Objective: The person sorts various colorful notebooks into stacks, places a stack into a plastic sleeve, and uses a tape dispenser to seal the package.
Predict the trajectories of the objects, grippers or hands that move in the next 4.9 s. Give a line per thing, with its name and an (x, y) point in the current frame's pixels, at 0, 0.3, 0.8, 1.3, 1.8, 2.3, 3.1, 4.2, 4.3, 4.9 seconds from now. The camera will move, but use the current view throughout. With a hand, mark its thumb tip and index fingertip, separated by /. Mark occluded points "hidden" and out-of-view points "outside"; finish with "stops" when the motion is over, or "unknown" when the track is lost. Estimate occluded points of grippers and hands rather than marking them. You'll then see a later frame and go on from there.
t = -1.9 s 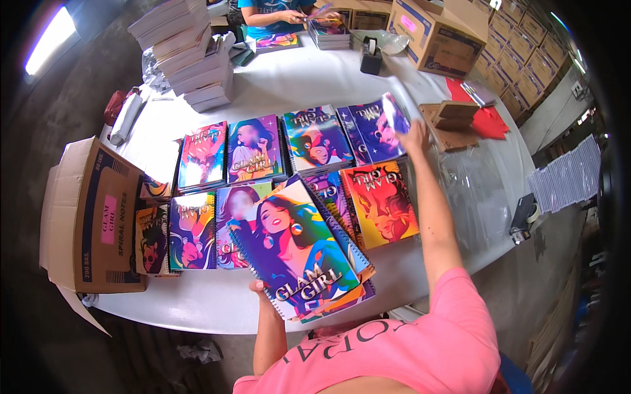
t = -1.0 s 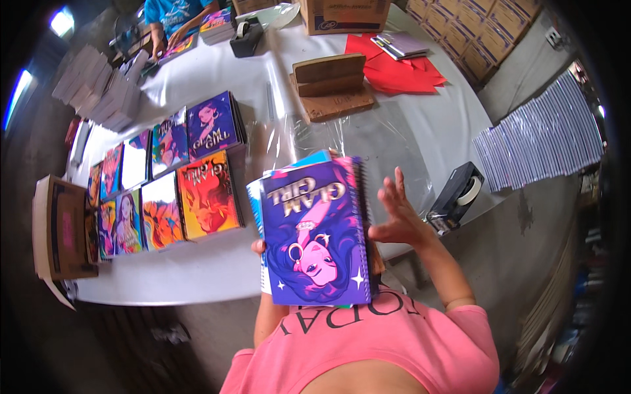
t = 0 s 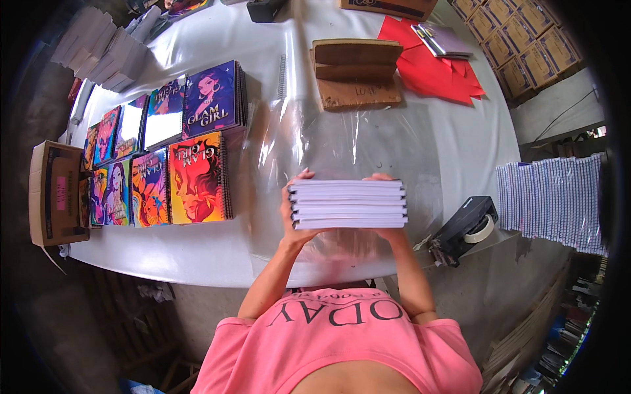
stack of colorful spiral notebooks: (348, 204) (349, 175) (350, 172) (351, 170) (342, 163) (337, 168) stops
clear plastic wrapping sheet: (343, 163) (343, 163) (343, 163) (305, 191) (302, 185) (332, 184) (340, 183) (335, 171) (337, 189) (366, 189)
left hand: (337, 218)/(303, 178) (338, 188)/(302, 166) (290, 177)/(256, 149) (262, 187)/(256, 137) (267, 196)/(259, 131) (339, 191)/(321, 127) (362, 196)/(344, 138) (308, 116)/(302, 109) (320, 183)/(326, 156) (329, 204)/(337, 164)
right hand: (350, 224)/(374, 177) (352, 191)/(367, 162) (357, 176)/(361, 173) (357, 175)/(360, 171) (348, 167)/(351, 163) (342, 175)/(347, 166) (346, 176)/(354, 176) (340, 181)/(378, 148) (338, 178)/(375, 147) (396, 187)/(416, 182)

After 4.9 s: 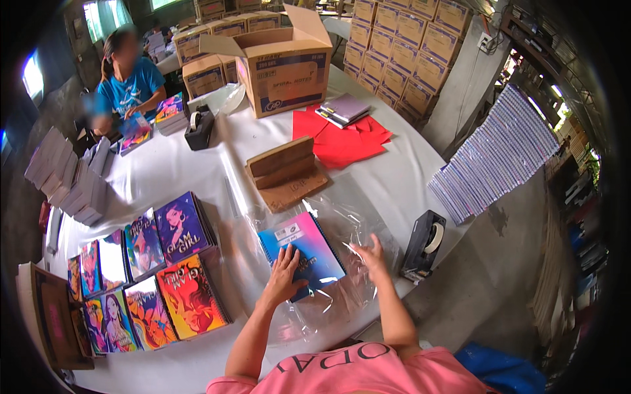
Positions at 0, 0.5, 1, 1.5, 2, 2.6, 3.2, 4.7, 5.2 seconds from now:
clear plastic wrapping sheet: (330, 261) (306, 268) stops
left hand: (305, 284)/(298, 251) (309, 283)/(320, 249) (311, 283)/(316, 255) (315, 284)/(303, 252) (330, 283)/(308, 240) (299, 241)/(296, 237) (308, 268)/(296, 241) (299, 262)/(262, 245) (312, 287)/(252, 253)
right hand: (353, 248)/(368, 236) (324, 276)/(320, 262) (305, 190)/(311, 174) (326, 258)/(307, 254) (312, 261)/(308, 257) (310, 261)/(274, 225) (397, 305)/(401, 290) (311, 253)/(325, 226) (328, 270)/(327, 221)

